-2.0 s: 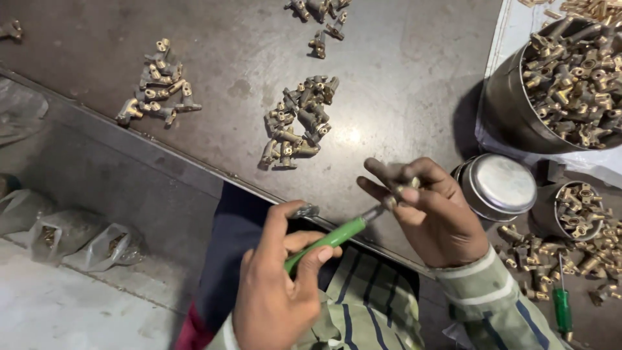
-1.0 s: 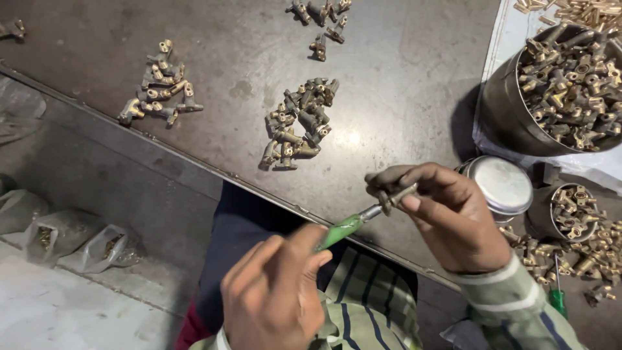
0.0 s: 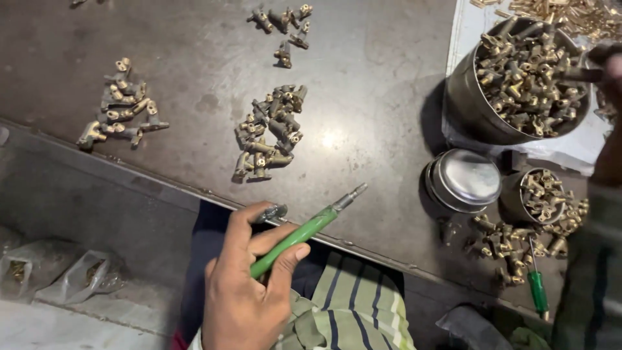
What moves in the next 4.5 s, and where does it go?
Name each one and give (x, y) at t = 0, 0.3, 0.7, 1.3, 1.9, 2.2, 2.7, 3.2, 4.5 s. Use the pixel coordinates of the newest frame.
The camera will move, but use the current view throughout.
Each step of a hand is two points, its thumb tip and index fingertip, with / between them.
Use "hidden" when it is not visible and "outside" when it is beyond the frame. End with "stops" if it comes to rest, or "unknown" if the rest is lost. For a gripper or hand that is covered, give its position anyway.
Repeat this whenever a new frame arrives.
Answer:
green-handled tool: (303, 232) (283, 236) (245, 245) (314, 216) (273, 250) (243, 275) (288, 249) (409, 267) (392, 274)
brass valve body: (298, 97) (298, 97) (288, 95) (343, 179) (288, 224) (266, 233) (326, 192) hidden hidden
left hand: (298, 243)/(268, 206) (280, 246)/(253, 212) (242, 255)/(214, 228) (301, 241)/(293, 207) (250, 285)/(257, 254) (242, 285)/(217, 266) (279, 263)/(255, 226) (318, 279)/(294, 214) (325, 272)/(313, 209)
right hand: (599, 84)/(580, 69) (472, 99)/(468, 92) (302, 94)/(305, 81) (370, 188)/(368, 181) (316, 240)/(322, 225) (327, 223)/(323, 207) (364, 168)/(346, 157) (388, 229)/(372, 211) (379, 223)/(356, 208)

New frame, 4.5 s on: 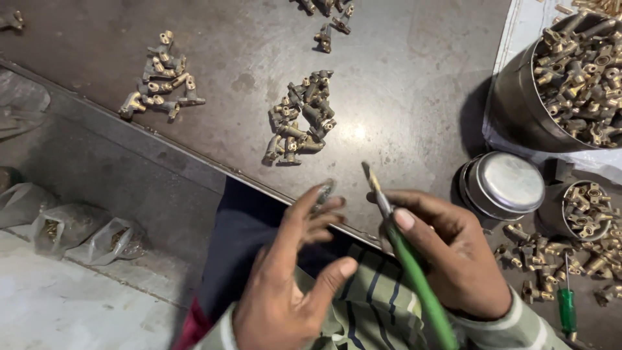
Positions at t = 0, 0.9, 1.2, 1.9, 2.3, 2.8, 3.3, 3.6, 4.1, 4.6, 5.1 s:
green-handled tool: (413, 272) (329, 231) (329, 236) (345, 236) (344, 236) (336, 226) (332, 222) (321, 228) (261, 231) (282, 218) (328, 216)
brass valve body: hidden (405, 193) (405, 196) (401, 190) (434, 169) (398, 194) (495, 146) hidden hidden hidden hidden
brass valve body: hidden hidden hidden hidden hidden hidden hidden hidden (331, 116) (363, 139) (369, 182)
left hand: (346, 263)/(340, 198) (311, 237)/(300, 208) (303, 241)/(291, 207) (328, 242)/(318, 207) (333, 248)/(321, 214) (314, 239)/(307, 226) (332, 232)/(305, 187) (316, 232)/(290, 191) (258, 239)/(234, 214) (272, 227)/(247, 198) (324, 243)/(331, 211)
right hand: (404, 219)/(380, 203) (418, 196)/(397, 164) (422, 204)/(411, 177) (414, 190)/(404, 181) (457, 163)/(442, 158) (422, 176)/(401, 173) (522, 153)/(513, 139) outside (336, 111)/(340, 105) (373, 145)/(370, 137) (375, 202)/(376, 190)

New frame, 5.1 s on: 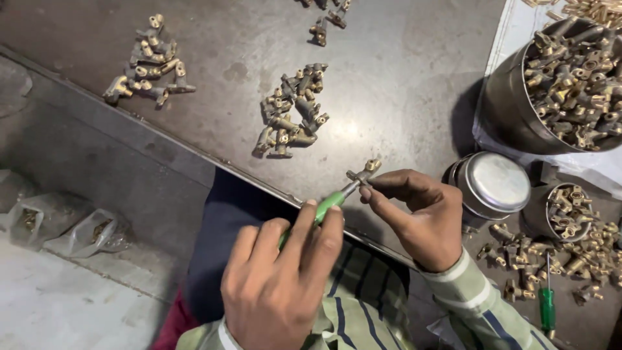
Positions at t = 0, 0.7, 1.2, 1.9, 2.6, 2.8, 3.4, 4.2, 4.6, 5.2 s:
green-handled tool: (324, 207) (273, 234) (334, 243) (431, 283) (412, 264) (339, 207) (341, 209) (323, 227) (340, 237) (337, 229)
brass valve body: (363, 175) (312, 201) hidden hidden (417, 224) (386, 199) (414, 171) (399, 186) (402, 184) (424, 168)
left hand: (318, 234)/(327, 202) (257, 249)/(255, 224) (320, 236)/(321, 205) (326, 240)/(363, 183) (350, 253)/(348, 186) (348, 245)/(322, 195) (290, 234)/(315, 205) (302, 237)/(292, 202) (320, 245)/(326, 219) (323, 240)/(313, 207)
right hand: (369, 195)/(370, 184) (354, 176)/(345, 164) (379, 214)/(354, 204) (408, 245)/(384, 214) (391, 224)/(381, 199) (362, 197)/(359, 180) (433, 156)/(401, 149) (420, 177)/(404, 154) (416, 184)/(403, 173) (442, 162)/(427, 157)

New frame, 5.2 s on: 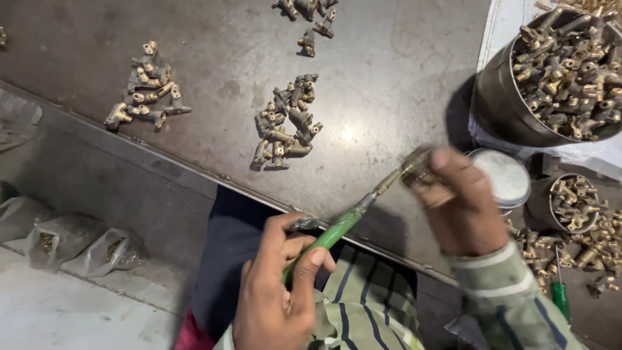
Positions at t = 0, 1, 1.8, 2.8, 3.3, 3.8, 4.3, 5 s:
green-handled tool: (331, 236) (317, 227) (246, 237) (282, 262) (308, 237) (398, 263) (423, 287) (375, 246)
brass valve body: (418, 170) (523, 122) hidden hidden hidden hidden hidden hidden
brass valve body: (312, 131) (312, 131) (307, 136) (331, 211) (339, 189) hidden hidden (411, 220)
left hand: (318, 248)/(307, 215) (310, 239)/(289, 195) (240, 247)/(221, 223) (279, 273)/(260, 244) (289, 249)/(275, 216) (335, 260)/(318, 198) (295, 250)/(348, 202) (348, 262)/(314, 196)
right hand: (435, 163)/(420, 159) (541, 132)/(529, 129) (313, 134)/(316, 124) (368, 185)/(356, 172) (348, 187)/(338, 175) (396, 219)/(380, 211) (389, 246)/(375, 228) (373, 203)/(364, 202)

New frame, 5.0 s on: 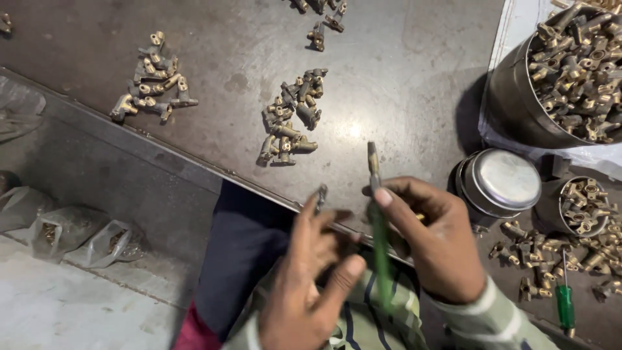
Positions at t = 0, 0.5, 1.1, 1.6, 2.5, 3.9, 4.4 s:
green-handled tool: (380, 243) (324, 227) (323, 234) (338, 244) (333, 231) (264, 232) (245, 235)
brass valve body: (419, 217) (401, 174) (388, 195) (392, 190) (395, 183) hidden hidden
left hand: (354, 259)/(320, 191) (309, 238)/(298, 213) (297, 242)/(296, 206) (319, 252)/(319, 217) (328, 237)/(314, 203) (261, 243)/(241, 208) (243, 242)/(217, 214)
right hand: (379, 200)/(369, 199) (430, 162)/(407, 154) (404, 194)/(391, 177) (401, 195)/(391, 183) (410, 184)/(395, 167) (572, 104)/(574, 89) (324, 154)/(320, 135)

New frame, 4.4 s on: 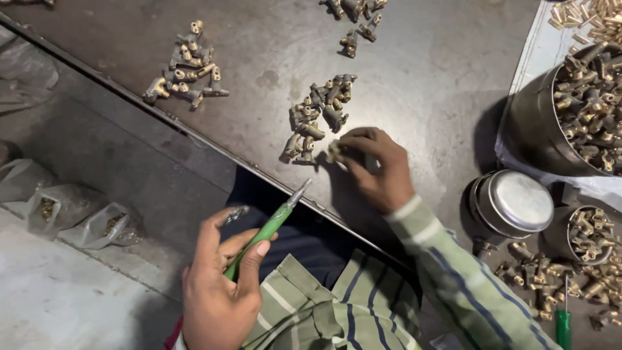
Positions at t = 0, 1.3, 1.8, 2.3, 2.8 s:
green-handled tool: (265, 233) (279, 249) (351, 255) (444, 292) (453, 301)
brass valve body: (335, 153) (322, 210) hidden hidden hidden
left hand: (263, 240)/(239, 210) (273, 257)/(262, 228) (339, 251)/(330, 209) (333, 251)/(352, 194) (316, 241)/(375, 203)
right hand: (344, 160)/(341, 141) (394, 172)/(374, 171) (383, 236)/(357, 222) (416, 246)/(399, 226) (423, 249)/(399, 230)

